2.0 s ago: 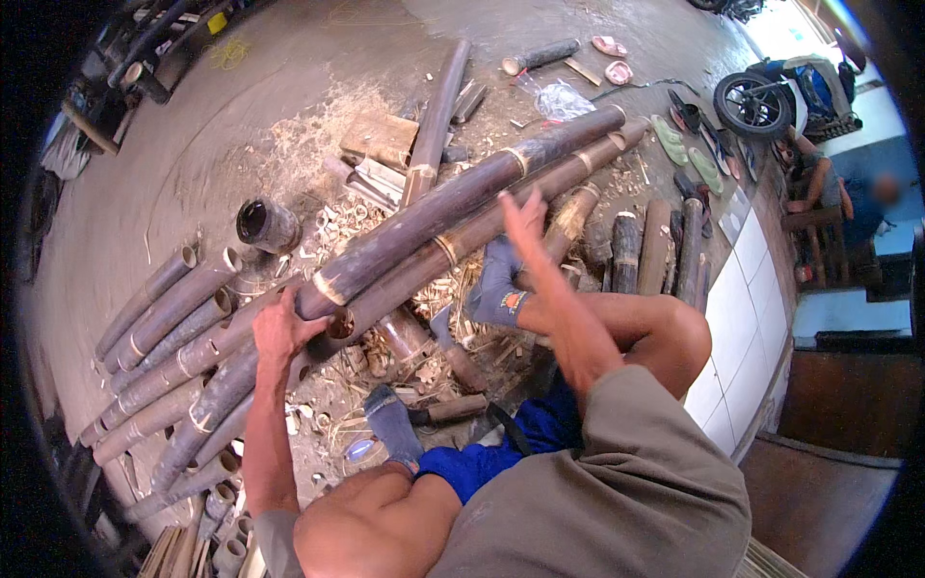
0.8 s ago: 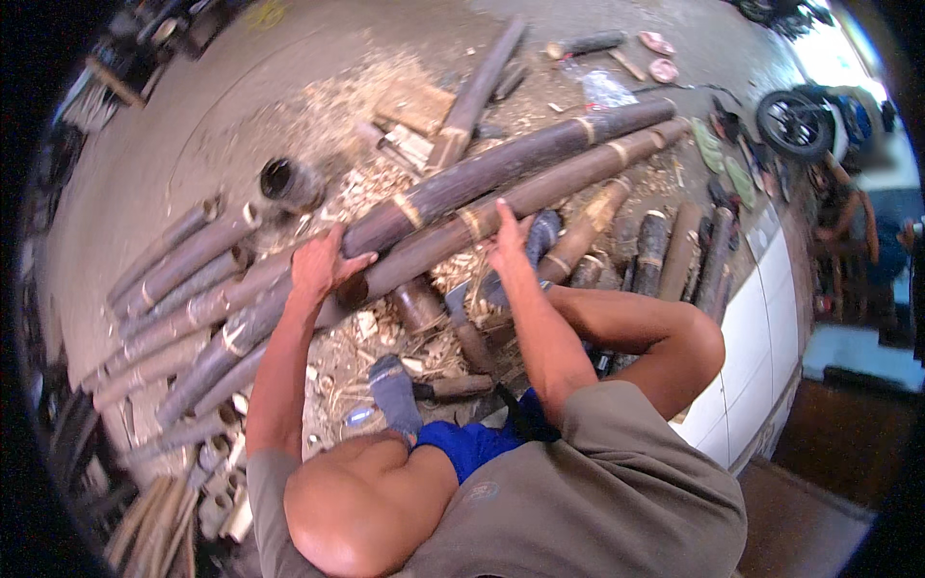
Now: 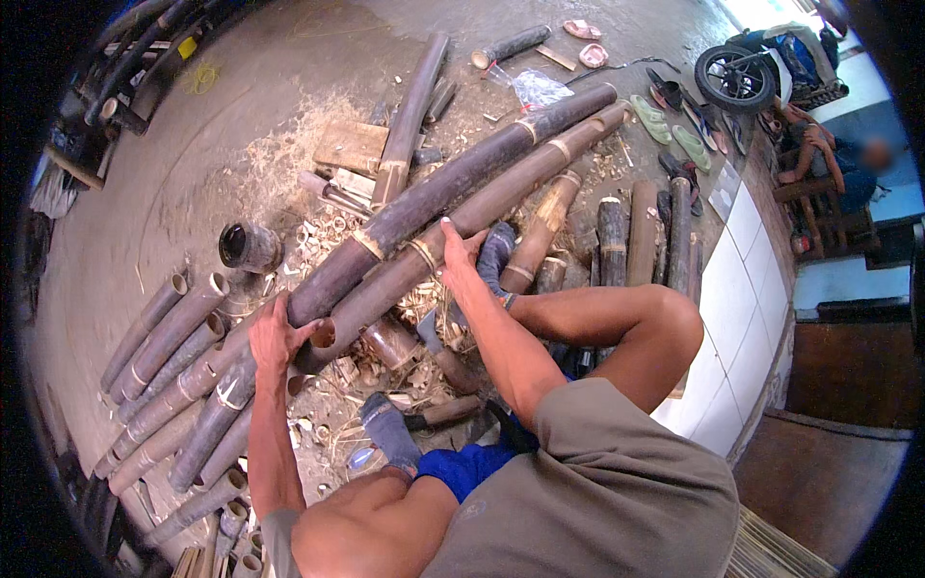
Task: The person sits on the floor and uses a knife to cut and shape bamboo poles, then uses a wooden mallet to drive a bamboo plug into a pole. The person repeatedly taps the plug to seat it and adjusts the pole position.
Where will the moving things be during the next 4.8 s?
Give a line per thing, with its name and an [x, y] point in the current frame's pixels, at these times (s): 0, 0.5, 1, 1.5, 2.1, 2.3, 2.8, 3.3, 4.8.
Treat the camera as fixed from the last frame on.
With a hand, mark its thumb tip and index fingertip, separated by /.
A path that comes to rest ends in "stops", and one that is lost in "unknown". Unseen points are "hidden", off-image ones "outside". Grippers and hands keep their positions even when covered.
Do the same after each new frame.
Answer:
long brown bamboo pole with holes: [364, 306] [363, 307] [361, 308] [361, 310] [381, 289] [381, 292] [366, 304] [359, 311] [360, 310]
right hand: [445, 219]/[483, 230] [440, 219]/[481, 235] [436, 220]/[470, 236] [445, 214]/[488, 229] [466, 197]/[458, 207] [463, 197]/[461, 210] [451, 216]/[464, 227] [452, 218]/[453, 232] [450, 210]/[460, 232]

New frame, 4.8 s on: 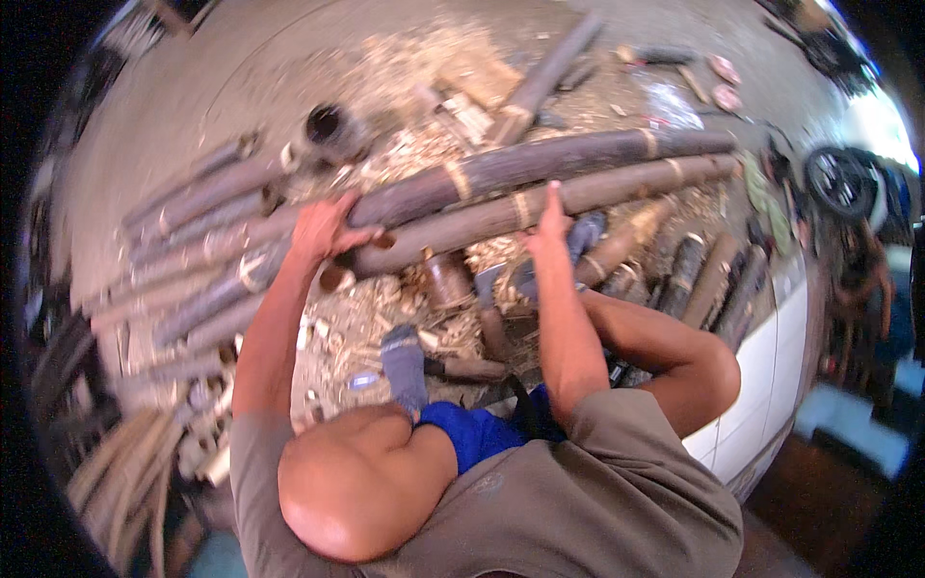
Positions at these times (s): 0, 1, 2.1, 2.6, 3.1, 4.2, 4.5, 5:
long dark purple bamboo pole: [438, 186] [459, 180] [477, 177] [480, 177] [469, 172] [471, 177] [477, 177] [460, 177]
long brown bamboo pole with holes: [431, 234] [441, 238] [464, 235] [468, 234] [460, 235] [462, 238] [461, 227] [455, 237]
left hand: [377, 233]/[357, 193] [241, 302]/[242, 335] [254, 299]/[267, 306] [255, 301]/[268, 305] [254, 297]/[269, 304] [260, 297]/[278, 305] [259, 299]/[280, 314] [252, 305]/[263, 298]
right hand: [558, 179]/[553, 203] [436, 204]/[428, 145] [435, 211]/[425, 160] [431, 214]/[427, 162] [436, 210]/[429, 158] [433, 209]/[425, 158] [428, 213]/[427, 162] [427, 219]/[419, 171]

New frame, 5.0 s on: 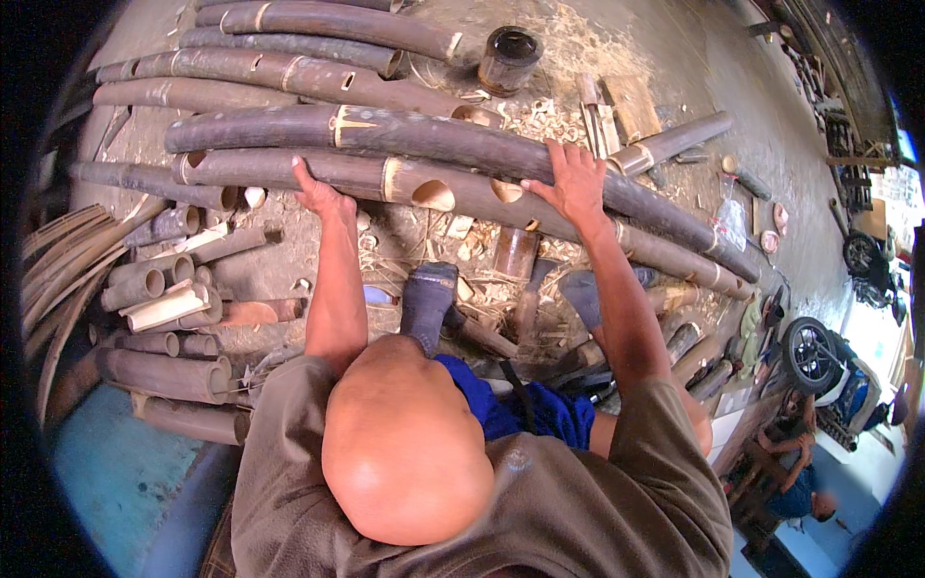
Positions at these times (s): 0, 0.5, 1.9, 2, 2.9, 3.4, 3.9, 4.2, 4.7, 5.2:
knife with wooden handle: [532, 293] [532, 293] [537, 299] [539, 301] [532, 223] [528, 216] [529, 215] [528, 214] [543, 216] [513, 221]
left hand: [294, 158]/[302, 158] [347, 134]/[278, 140] [462, 164]/[439, 107] [464, 163]/[439, 107] [505, 175]/[506, 125] [508, 175]/[506, 125] [508, 174]/[508, 126] [504, 176]/[508, 126] [499, 171]/[511, 128] [469, 165]/[481, 117]
right hand: [527, 184]/[550, 142] [534, 184]/[571, 146] [530, 283]/[525, 284] [529, 286]/[524, 289] [519, 217]/[520, 227] [514, 212]/[517, 222] [514, 212]/[517, 223] [514, 213]/[517, 222] [532, 204]/[535, 214] [499, 221]/[500, 233]

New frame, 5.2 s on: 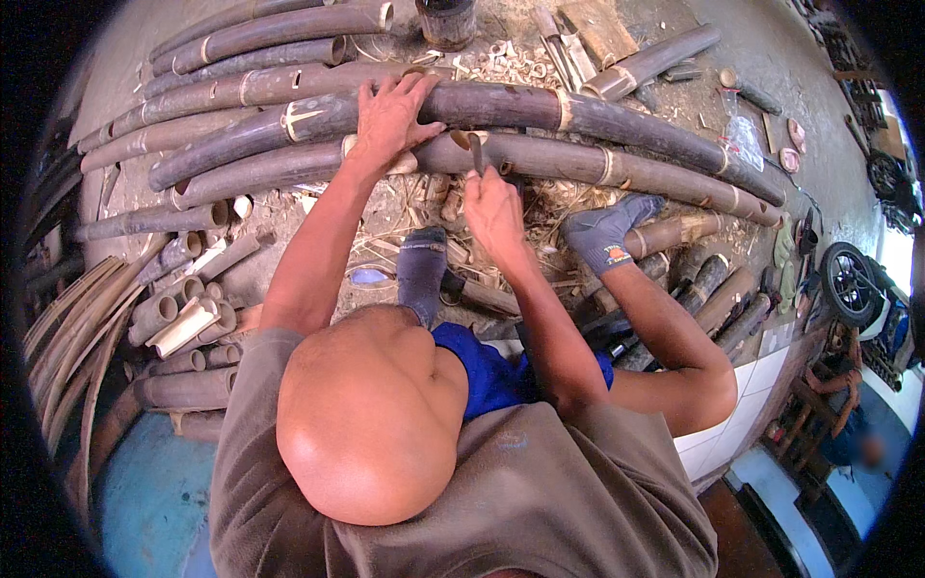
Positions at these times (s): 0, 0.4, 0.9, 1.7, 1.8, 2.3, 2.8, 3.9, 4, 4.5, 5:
knife with wooden handle: [480, 169] [463, 159] [459, 158] [602, 156] [608, 220] [727, 523] [667, 403] [688, 329] [695, 323] [676, 441] [788, 457]
left hand: [435, 125]/[434, 75] [441, 126]/[439, 76] [443, 127]/[439, 76] [434, 123]/[444, 72] [429, 124]/[438, 71] [443, 122]/[446, 65] [427, 127]/[430, 71] [684, 174]/[716, 148] [703, 191]/[735, 164] [704, 202]/[722, 155] [718, 192]/[723, 142]
right hand: [473, 174]/[481, 187] [456, 161]/[466, 172] [451, 160]/[463, 170] [600, 138]/[589, 153] [611, 205]/[593, 215] [752, 529]/[758, 504] [691, 396]/[680, 388] [694, 313]/[698, 321] [701, 312]/[702, 318] [684, 428]/[670, 435] [795, 441]/[781, 449]

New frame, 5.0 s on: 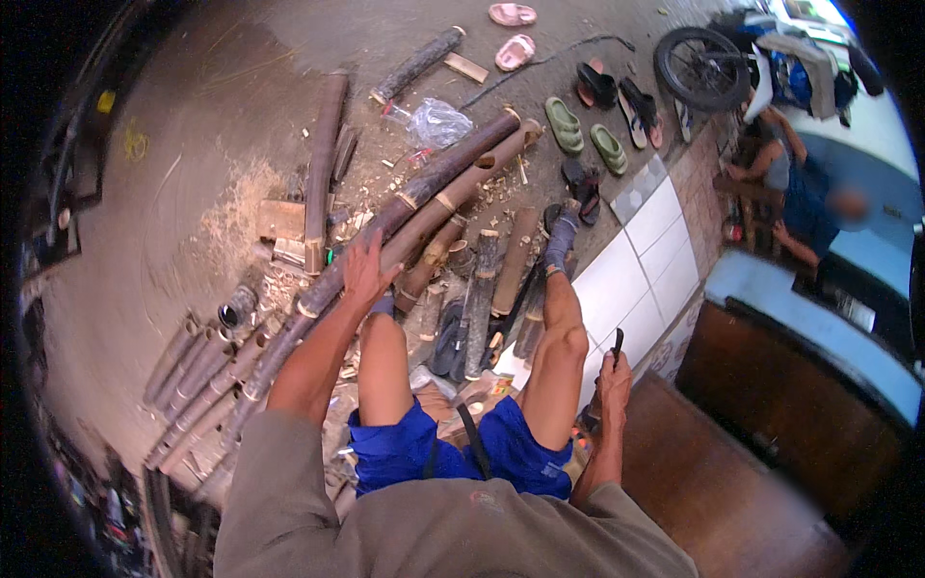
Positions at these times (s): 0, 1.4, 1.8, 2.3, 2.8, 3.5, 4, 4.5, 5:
knife with wooden handle: [613, 364] [488, 178] [486, 179] [484, 178] [485, 179] [506, 158] [502, 164] [502, 165] [505, 131]
left hand: [396, 269]/[376, 230] [465, 173]/[440, 154] [465, 173]/[441, 154] [471, 179]/[444, 151] [469, 196]/[451, 149] stops
right hand: [609, 352]/[607, 357] [486, 180]/[494, 185] [484, 181]/[492, 186] [484, 180]/[491, 185] [484, 181]/[492, 186] [504, 159]/[513, 165] [501, 167]/[509, 172] [501, 168]/[509, 172] [496, 133]/[502, 141]

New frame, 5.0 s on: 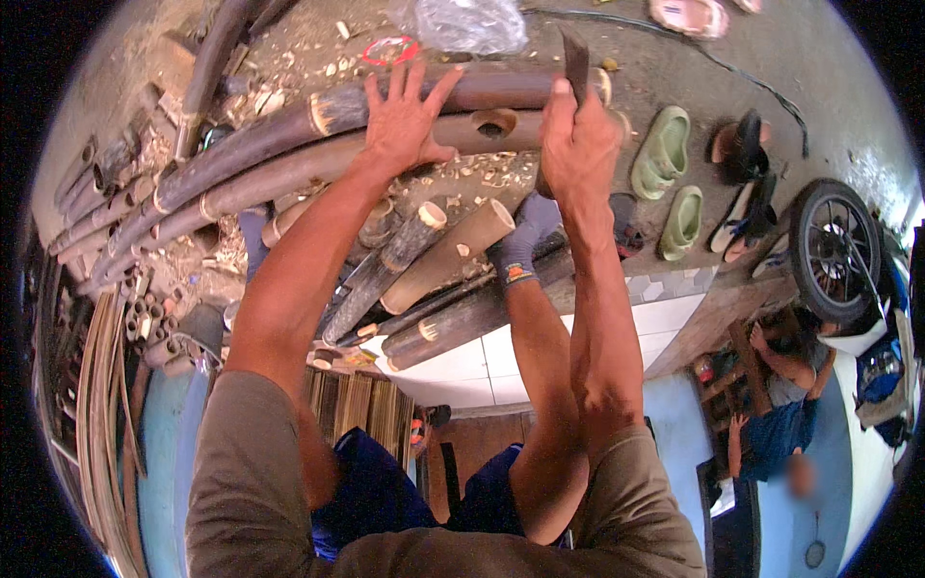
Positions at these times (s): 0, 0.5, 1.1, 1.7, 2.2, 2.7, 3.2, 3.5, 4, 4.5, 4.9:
long dark purple bamboo pole: [156, 202] [194, 179] [194, 179] [194, 179] [194, 179] [194, 179] [194, 179] [194, 179] [194, 179] [189, 189] [187, 185]
knife with wooden handle: [569, 101] [575, 296] [200, 296] [57, 287] [177, 263] [203, 277] [125, 309] [126, 311] [134, 290] [131, 284] [129, 279]
left hand: [443, 154]/[459, 67] [416, 196]/[387, 114] [228, 345]/[204, 339] [200, 394]/[203, 379] [219, 433]/[228, 419] [123, 372]/[126, 363] [108, 338]/[109, 330] [110, 308]/[100, 298] [114, 269]/[98, 253] stops
right hand: [550, 95]/[552, 111] [565, 281]/[562, 281] [184, 325]/[244, 287] [63, 299]/[78, 272] [174, 270]/[187, 261] [197, 281]/[209, 270] [124, 319]/[132, 311] [122, 313]/[130, 307] [129, 290]/[138, 287] [126, 286]/[134, 280] [124, 281]/[132, 275]

